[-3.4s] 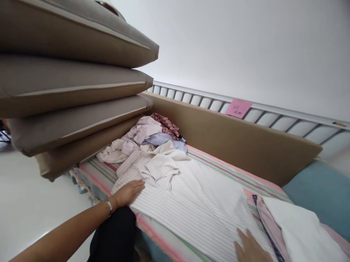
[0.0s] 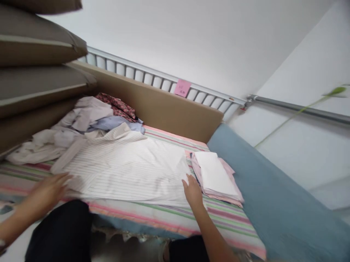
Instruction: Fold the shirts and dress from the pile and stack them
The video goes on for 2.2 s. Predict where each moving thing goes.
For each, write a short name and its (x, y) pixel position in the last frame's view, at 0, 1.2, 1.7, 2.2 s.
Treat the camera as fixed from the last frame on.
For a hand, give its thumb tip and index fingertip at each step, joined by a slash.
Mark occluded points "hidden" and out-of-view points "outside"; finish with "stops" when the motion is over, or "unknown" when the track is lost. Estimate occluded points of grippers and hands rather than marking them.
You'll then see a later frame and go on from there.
white pinstriped shirt: (129, 169) (128, 168) (116, 167) (115, 166)
left hand: (76, 186)/(79, 182) (126, 184)/(127, 178) (128, 172)/(133, 173) (128, 166)/(132, 164)
right hand: (183, 180)/(186, 175) (167, 173)/(167, 169) (131, 128)/(130, 122) (128, 124)/(129, 124)

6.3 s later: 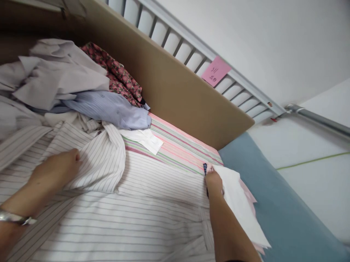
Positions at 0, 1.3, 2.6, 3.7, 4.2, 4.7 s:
white pinstriped shirt: (120, 204) (90, 199) (99, 219) (109, 205) (115, 205) (112, 214)
left hand: (79, 160)/(75, 164) (60, 150)/(69, 135) (78, 146)/(84, 144) (73, 139)/(74, 134) (65, 143)/(74, 135) (64, 147)/(78, 139)
right hand: (205, 166)/(205, 168) (113, 127)/(116, 132) (180, 225)/(179, 215) (195, 183)/(198, 183) unknown

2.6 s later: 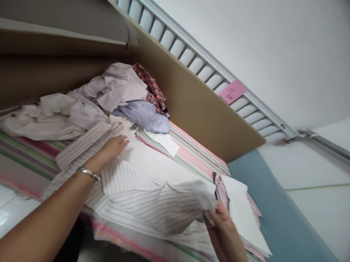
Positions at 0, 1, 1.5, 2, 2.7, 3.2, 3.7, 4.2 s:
white pinstriped shirt: (145, 193) (143, 188) (151, 188) (152, 192) (150, 186) (138, 179) (130, 178) (150, 189)
left hand: (128, 140)/(127, 139) (127, 135)/(123, 131) (121, 136)/(124, 132) (123, 139)/(129, 135) (138, 173)/(138, 165) (149, 196)/(155, 175) unknown
right hand: (205, 206)/(202, 201) (208, 187)/(210, 187) unknown

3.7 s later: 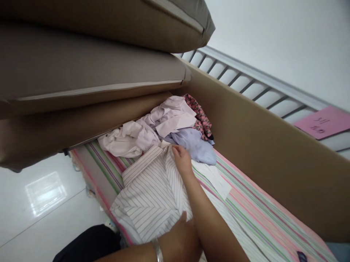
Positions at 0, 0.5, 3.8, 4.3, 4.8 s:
white pinstriped shirt: (178, 215) (198, 239) outside outside outside
right hand: (173, 149)/(171, 149) (242, 246)/(243, 234) outside unknown

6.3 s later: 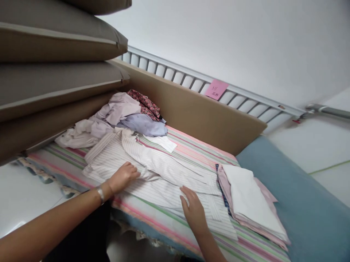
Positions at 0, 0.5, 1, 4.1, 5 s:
white pinstriped shirt: (156, 178) (152, 188) (150, 186) (158, 179) (164, 184)
left hand: (138, 175)/(137, 178) (124, 227)/(133, 230) (112, 211)/(123, 217) (94, 174)/(94, 170) (93, 174)/(99, 169)
right hand: (181, 196)/(179, 188) (151, 227)/(148, 197) (195, 224)/(193, 223) (229, 216)/(227, 210) (212, 214)/(206, 203)

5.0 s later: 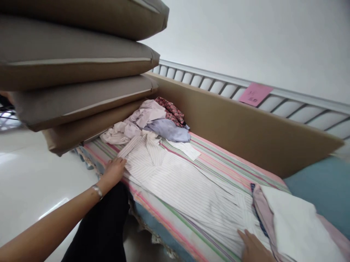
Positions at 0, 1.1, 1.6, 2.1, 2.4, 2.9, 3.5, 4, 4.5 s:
white pinstriped shirt: (183, 189) (171, 184) (170, 179) (166, 178) (156, 171) (153, 169) (151, 168) (154, 172) (154, 171)
left hand: (122, 166)/(127, 163) (187, 196)/(190, 183) (203, 189)/(203, 176) (211, 191)/(212, 182) (182, 176)/(182, 174) (177, 167)/(179, 172) (167, 160)/(167, 155) (175, 194)/(175, 178) (171, 178)/(173, 171)
right hand: (240, 239)/(232, 224) (244, 214)/(256, 218) (247, 211)/(242, 211) (238, 189)/(236, 184) (191, 176)/(193, 166) (179, 170)/(182, 163) (166, 177)/(167, 172) (184, 193)/(190, 185) (181, 170)/(182, 169)

